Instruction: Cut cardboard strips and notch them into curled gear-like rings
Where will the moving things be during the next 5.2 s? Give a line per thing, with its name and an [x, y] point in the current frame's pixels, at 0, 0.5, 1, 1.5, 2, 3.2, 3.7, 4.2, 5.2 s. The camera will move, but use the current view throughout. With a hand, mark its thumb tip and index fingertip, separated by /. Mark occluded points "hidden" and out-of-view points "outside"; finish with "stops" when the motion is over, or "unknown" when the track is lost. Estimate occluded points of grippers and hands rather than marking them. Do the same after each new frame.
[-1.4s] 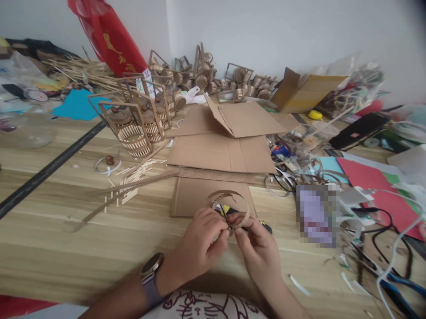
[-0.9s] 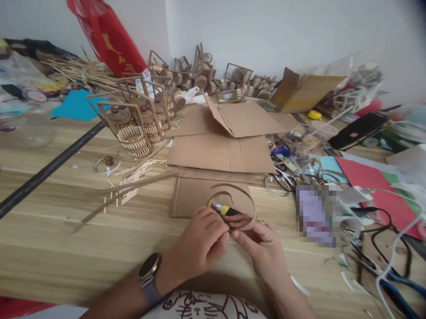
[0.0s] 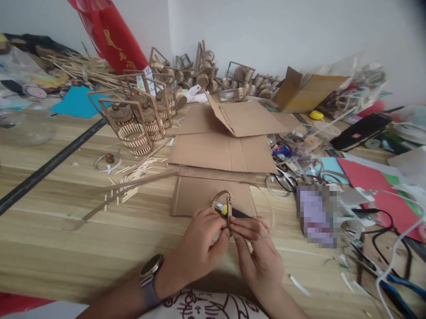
notched cardboard ring: [220, 208] [219, 212] [217, 213] [220, 210] [223, 211] [193, 189] [193, 190] [192, 190] [201, 196]
curled cardboard strip: [256, 205] [252, 205] [256, 208] [250, 205] [253, 207] [218, 183] [218, 183] [218, 183] [228, 193]
left hand: [225, 228]/[227, 240] [221, 230]/[221, 243] [224, 228]/[226, 235] [217, 228]/[220, 235] [217, 228]/[219, 235] [201, 200]/[204, 205] [203, 203]/[206, 209] [203, 204]/[205, 212] [209, 207]/[214, 211]
right hand: [236, 231]/[228, 230] [233, 233]/[226, 233] [237, 232]/[231, 232] [232, 233]/[225, 234] [234, 233]/[228, 232] [234, 223]/[227, 211] [234, 224]/[223, 213] [234, 224]/[222, 214] [231, 218]/[228, 202]

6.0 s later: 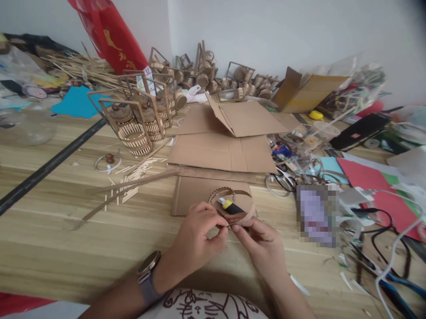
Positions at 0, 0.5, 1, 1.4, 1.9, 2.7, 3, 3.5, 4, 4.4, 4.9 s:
curled cardboard strip: [242, 206] [253, 212] [251, 212] [245, 214] [247, 216] [247, 216] [243, 212] [242, 216] [244, 215] [242, 219] [248, 210]
left hand: [222, 225]/[228, 232] [224, 228]/[229, 237] [220, 231]/[223, 240] [222, 230]/[226, 239] [220, 227]/[227, 230] [220, 228]/[225, 232] [217, 224]/[223, 230] [219, 231]/[221, 240] [222, 228]/[226, 233] [217, 226]/[221, 233] [219, 227]/[223, 236]
right hand: [233, 225]/[229, 229] [236, 229]/[232, 230] [232, 231]/[229, 233] [236, 230]/[231, 229] [234, 232]/[229, 234] [236, 232]/[231, 231] [232, 232]/[227, 230] [234, 233]/[229, 237] [238, 234]/[233, 235] [233, 234]/[226, 236] [239, 227]/[236, 231]

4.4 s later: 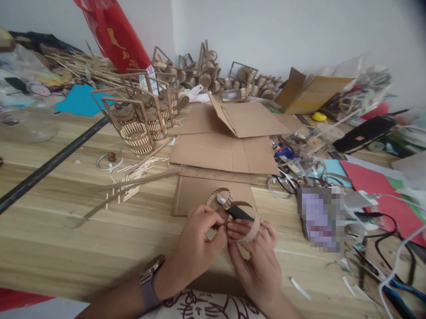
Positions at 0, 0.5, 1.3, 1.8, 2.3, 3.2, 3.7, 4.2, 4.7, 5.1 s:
notched cardboard ring: [218, 206] [223, 204] [229, 205] [226, 207] [225, 201] [144, 177] [145, 182] [134, 210] stops
curled cardboard strip: [244, 221] [251, 212] [255, 216] [277, 206] [241, 200] [326, 153] hidden hidden hidden hidden
black and yellow utility knife: [243, 215] [243, 215] [243, 215] [243, 215] [243, 215] [243, 215] [243, 215] [259, 209] [280, 207] [302, 227]
long transparent ruler: [223, 175] [223, 175] [223, 175] [223, 175] [223, 175] [223, 175] [223, 175] [224, 176] [224, 183] [218, 195]
left hand: [218, 227]/[222, 234] [221, 229]/[224, 238] [223, 233]/[229, 240] [222, 225]/[225, 237] [224, 221]/[229, 225] [144, 193]/[150, 191] [150, 192]/[154, 189] [198, 180]/[199, 178] [200, 188]/[202, 182] [199, 200]/[202, 195]
right hand: [234, 236]/[228, 237] [241, 229]/[237, 233] [242, 227]/[244, 233] [263, 212]/[263, 217] [240, 221]/[238, 225] [319, 171]/[305, 166] [238, 214]/[236, 201] [254, 212]/[247, 200] [275, 210]/[273, 202] [240, 186]/[236, 185]

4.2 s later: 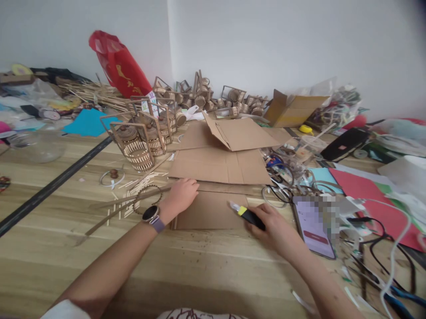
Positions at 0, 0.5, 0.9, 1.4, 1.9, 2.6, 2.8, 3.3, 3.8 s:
black and yellow utility knife: [250, 217] [270, 215] [279, 227] stops
black and clear pen: hidden hidden hidden [214, 182] [279, 195] [259, 228] stops
long transparent ruler: [220, 188] [220, 195] [215, 207] [212, 208] [217, 210] [211, 219] stops
large creased cardboard sheet: [219, 167] [219, 167] [219, 167] [212, 160] stops
left hand: [195, 193]/[197, 191] [198, 201]/[200, 195] [197, 213]/[200, 207] [198, 212]/[201, 208] [195, 216]/[201, 210] [174, 221]/[184, 215] [173, 222]/[183, 216] stops
right hand: [251, 222]/[244, 211] [272, 220]/[269, 212] [236, 197]/[232, 196] [227, 184]/[223, 184] [264, 194]/[259, 195] [251, 222]/[244, 220] [251, 221]/[243, 218] [256, 220]/[246, 218] [256, 222]/[246, 220]

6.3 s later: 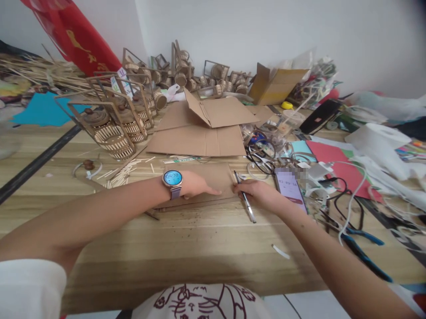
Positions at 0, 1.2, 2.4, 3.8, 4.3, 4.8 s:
black and clear pen: [245, 197] [244, 197] [244, 196] [238, 203] [229, 202] [239, 199]
left hand: [189, 195]/[215, 195] [186, 200]/[221, 194] [189, 208]/[221, 193] [184, 201]/[222, 195] [188, 201]/[222, 196] [185, 202]/[225, 194]
right hand: [243, 193]/[235, 197] [243, 195]/[235, 196] [244, 195]/[234, 197] [225, 202]/[222, 202] [208, 202]/[208, 205] [218, 200]/[216, 202]

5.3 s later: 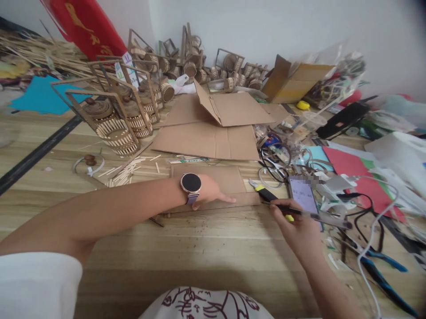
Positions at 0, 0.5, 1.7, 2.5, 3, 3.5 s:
black and clear pen: [305, 213] [251, 216] [250, 217] [249, 216] [258, 230] [203, 222]
left hand: [191, 207]/[234, 202] [195, 205]/[232, 203] [181, 202]/[213, 204] [178, 200]/[209, 203] [173, 203]/[207, 203] [178, 202]/[208, 205]
right hand: [272, 206]/[270, 206] [238, 204]/[231, 199] [238, 204]/[230, 200] [238, 204]/[231, 200] [227, 214]/[217, 204] [180, 218]/[180, 219]

